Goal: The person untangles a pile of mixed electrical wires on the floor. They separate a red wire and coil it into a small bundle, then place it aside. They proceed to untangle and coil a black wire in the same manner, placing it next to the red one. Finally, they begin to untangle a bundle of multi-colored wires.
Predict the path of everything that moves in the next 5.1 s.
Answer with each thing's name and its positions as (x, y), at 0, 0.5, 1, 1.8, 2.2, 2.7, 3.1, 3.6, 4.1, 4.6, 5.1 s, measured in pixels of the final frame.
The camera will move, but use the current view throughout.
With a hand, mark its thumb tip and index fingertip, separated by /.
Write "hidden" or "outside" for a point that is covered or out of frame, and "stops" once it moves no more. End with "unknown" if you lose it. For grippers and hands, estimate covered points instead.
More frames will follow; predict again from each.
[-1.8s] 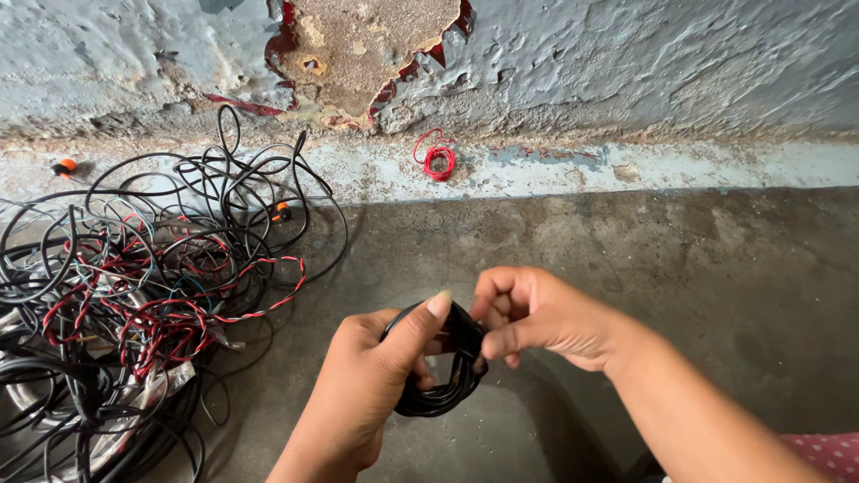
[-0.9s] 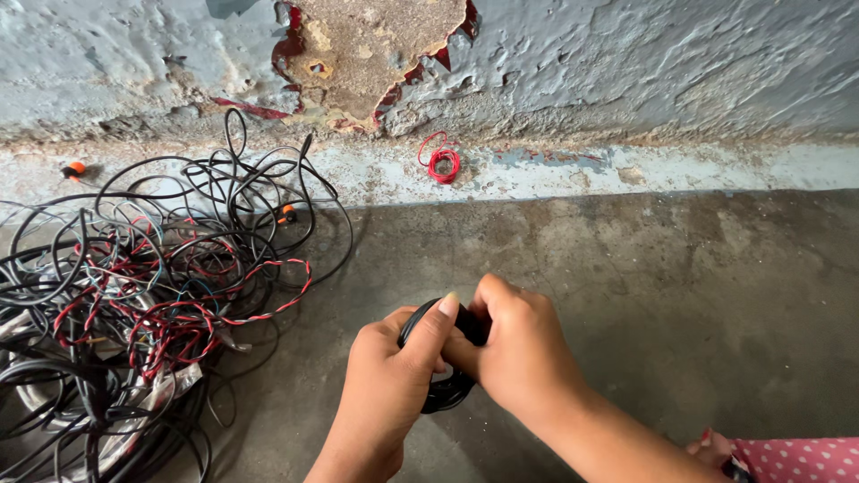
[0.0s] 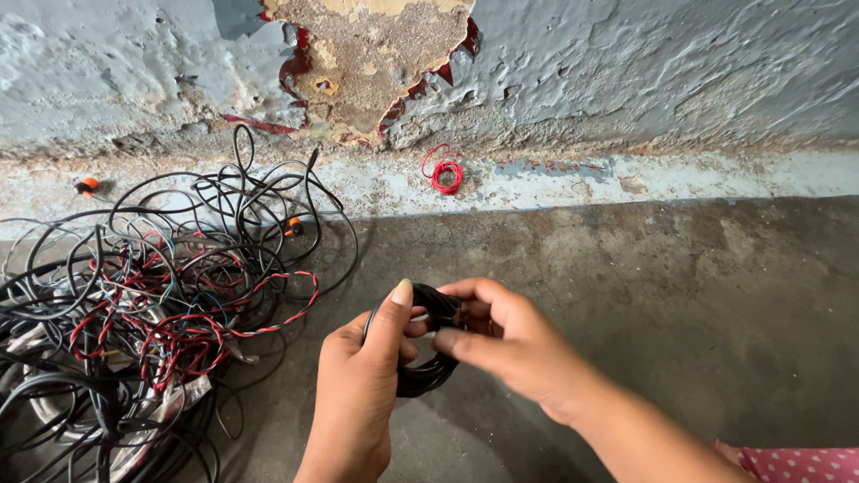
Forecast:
coiled black cable: (420, 341) (448, 354) (454, 359) (424, 357) (427, 359) (436, 359) (461, 363) (430, 330) (483, 214) (491, 199) (491, 189)
left hand: (400, 294)/(422, 319) (412, 302)/(443, 340) (446, 312)/(454, 362) (410, 304)/(430, 327) (419, 309)/(436, 341) (429, 307)/(439, 332) (452, 315)/(452, 351) (388, 282)/(413, 318) (372, 279)/(382, 282) (336, 284)/(370, 282) (332, 277)/(366, 273)
right hand: (446, 340)/(439, 301) (488, 282)/(469, 307) (492, 280)/(489, 296) (463, 336)/(464, 322) (460, 340)/(449, 319) (451, 344)/(460, 328) (451, 324)/(490, 324) (453, 343)/(443, 316) (505, 223)/(506, 224) (510, 212)/(521, 203) (465, 218)/(463, 201)

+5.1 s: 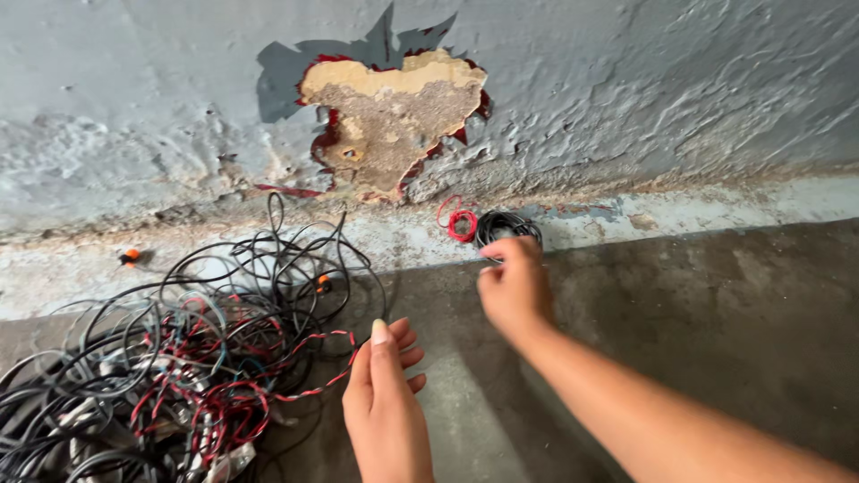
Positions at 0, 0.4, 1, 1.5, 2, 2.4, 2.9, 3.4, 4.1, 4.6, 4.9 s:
red-black twisted wire bunch with pale blue strands: (228, 400) (250, 400) (402, 336) (439, 332) (431, 351) (459, 372) (486, 328) (455, 348) (453, 375) (503, 315) (568, 300)
left hand: (378, 334)/(405, 327) (343, 341)/(370, 348) (333, 349)/(312, 352) (377, 344)/(307, 340) (391, 342)/(361, 342) (430, 350)/(405, 351) (398, 333)/(421, 345) (354, 343)/(320, 345) (448, 396)/(434, 333) (378, 363)/(367, 348) (270, 362)/(254, 376)
right hand: (490, 267)/(488, 252) (344, 321)/(348, 331) (593, 262)/(577, 246) (636, 278)/(622, 270) (570, 331)/(560, 325) (480, 423)/(462, 338) (520, 339)/(519, 299) (532, 362)/(525, 325) (492, 400)/(472, 330) (556, 296)/(545, 282) (635, 274)/(632, 258)

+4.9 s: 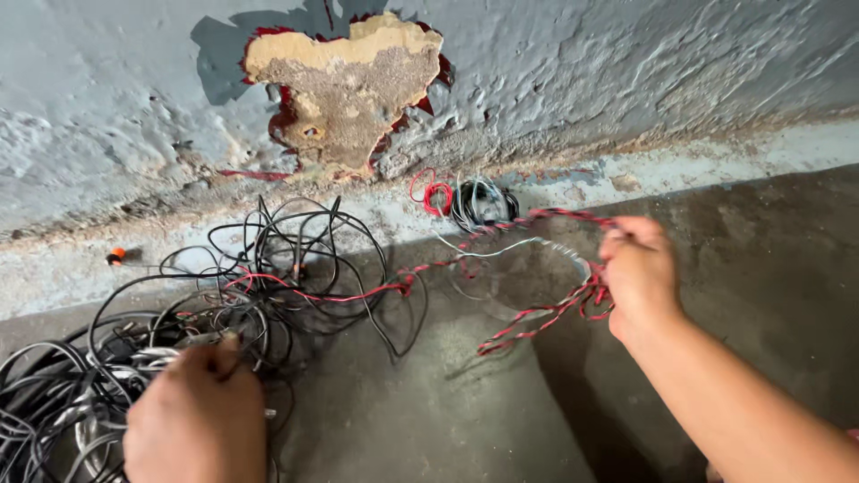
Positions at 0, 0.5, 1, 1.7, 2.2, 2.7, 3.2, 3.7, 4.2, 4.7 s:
red-black twisted wire bunch with pale blue strands: (537, 268) (454, 307) (450, 326) (499, 331) (587, 244) (512, 325) (434, 312) (446, 310) (556, 327) (530, 339)
left hand: (229, 350)/(216, 364) (340, 356)/(280, 332) (424, 374)/(402, 347) (365, 374)/(352, 377) (295, 370)/(266, 382) (271, 353)/(235, 355) (307, 336)/(274, 343) (322, 356)/(275, 333) (321, 341)/(268, 323) (441, 386)/(397, 302)
right hand: (606, 238)/(603, 222) (499, 304)/(471, 274) (460, 369)/(451, 300) (479, 292)/(475, 309) (630, 187)/(618, 212) (492, 324)/(514, 297) (405, 321)/(402, 295) (340, 324)/(331, 298) (548, 263)/(533, 253) (533, 327)/(509, 320)

